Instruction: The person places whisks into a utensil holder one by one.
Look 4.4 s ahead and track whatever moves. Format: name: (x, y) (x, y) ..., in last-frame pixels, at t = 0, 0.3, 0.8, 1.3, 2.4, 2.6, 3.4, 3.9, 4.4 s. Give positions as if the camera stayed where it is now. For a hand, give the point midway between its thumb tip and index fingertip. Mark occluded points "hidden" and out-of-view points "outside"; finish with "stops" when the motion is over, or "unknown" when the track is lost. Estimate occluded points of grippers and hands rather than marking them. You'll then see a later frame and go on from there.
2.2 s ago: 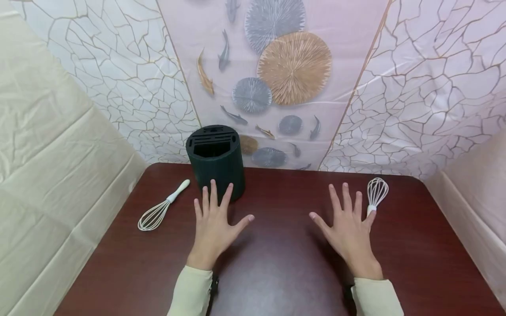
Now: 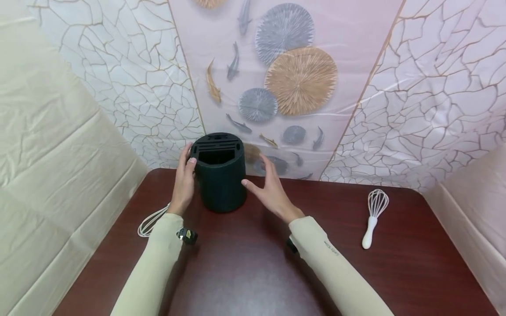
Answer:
dark green utensil holder: (220, 173) (220, 173) (221, 173) (221, 173) (236, 182) (243, 187) (270, 194) (283, 197) (289, 198)
left hand: (198, 150) (201, 150) (201, 150) (202, 149) (217, 155) (223, 159) (253, 165) (264, 167) (273, 168)
right hand: (257, 166) (249, 158) (238, 155) (240, 155) (257, 166) (264, 171) (293, 180) (306, 183) (314, 184)

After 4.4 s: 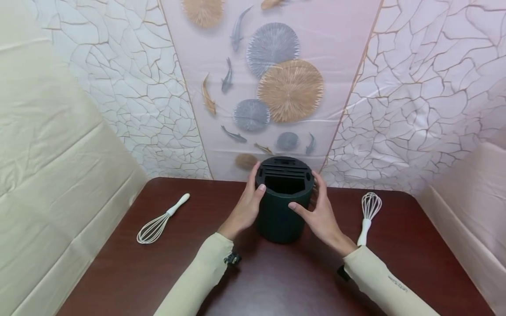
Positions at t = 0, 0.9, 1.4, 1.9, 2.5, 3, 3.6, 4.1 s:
white whisk: (367, 220) (367, 220) (367, 220) (367, 220) (367, 220) (367, 218) (369, 213) (372, 208)
left hand: (267, 172) (277, 175) stops
right hand: (306, 186) (339, 179) (377, 183) (387, 197) (383, 208) (372, 209) (372, 203) (379, 194)

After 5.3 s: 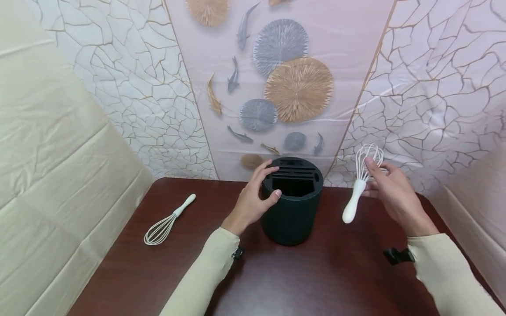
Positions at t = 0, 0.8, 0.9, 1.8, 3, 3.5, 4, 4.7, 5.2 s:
white whisk: (361, 181) (360, 160) (360, 157) (343, 144) (317, 170) (312, 176) (309, 182) (307, 187) (305, 188)
right hand: (371, 161) (375, 137) (376, 135) (360, 122) (329, 148) (324, 153) (314, 158) (311, 167) (307, 178)

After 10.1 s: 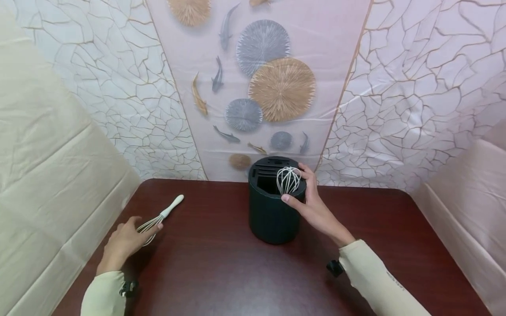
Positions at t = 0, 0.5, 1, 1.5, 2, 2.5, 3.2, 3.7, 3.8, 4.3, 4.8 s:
white whisk: (157, 220) (161, 219) (172, 217) (174, 212) (175, 214) (176, 217) (178, 221) stops
left hand: (156, 220) (159, 226) (163, 220) (161, 208) (161, 204) (168, 201) (176, 195) (170, 205) (172, 208) (186, 218) (187, 220)

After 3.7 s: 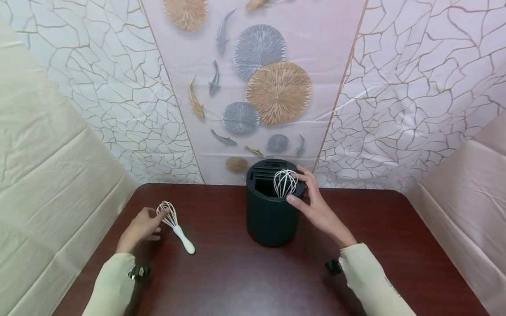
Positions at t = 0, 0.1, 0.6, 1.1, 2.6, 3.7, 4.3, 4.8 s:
white whisk: (174, 226) (173, 226) (174, 225) (176, 226) (189, 193) (219, 163) (237, 150) (255, 154)
left hand: (167, 209) (169, 213) (183, 222) (184, 224) (198, 190) (226, 159) (245, 145) (262, 151)

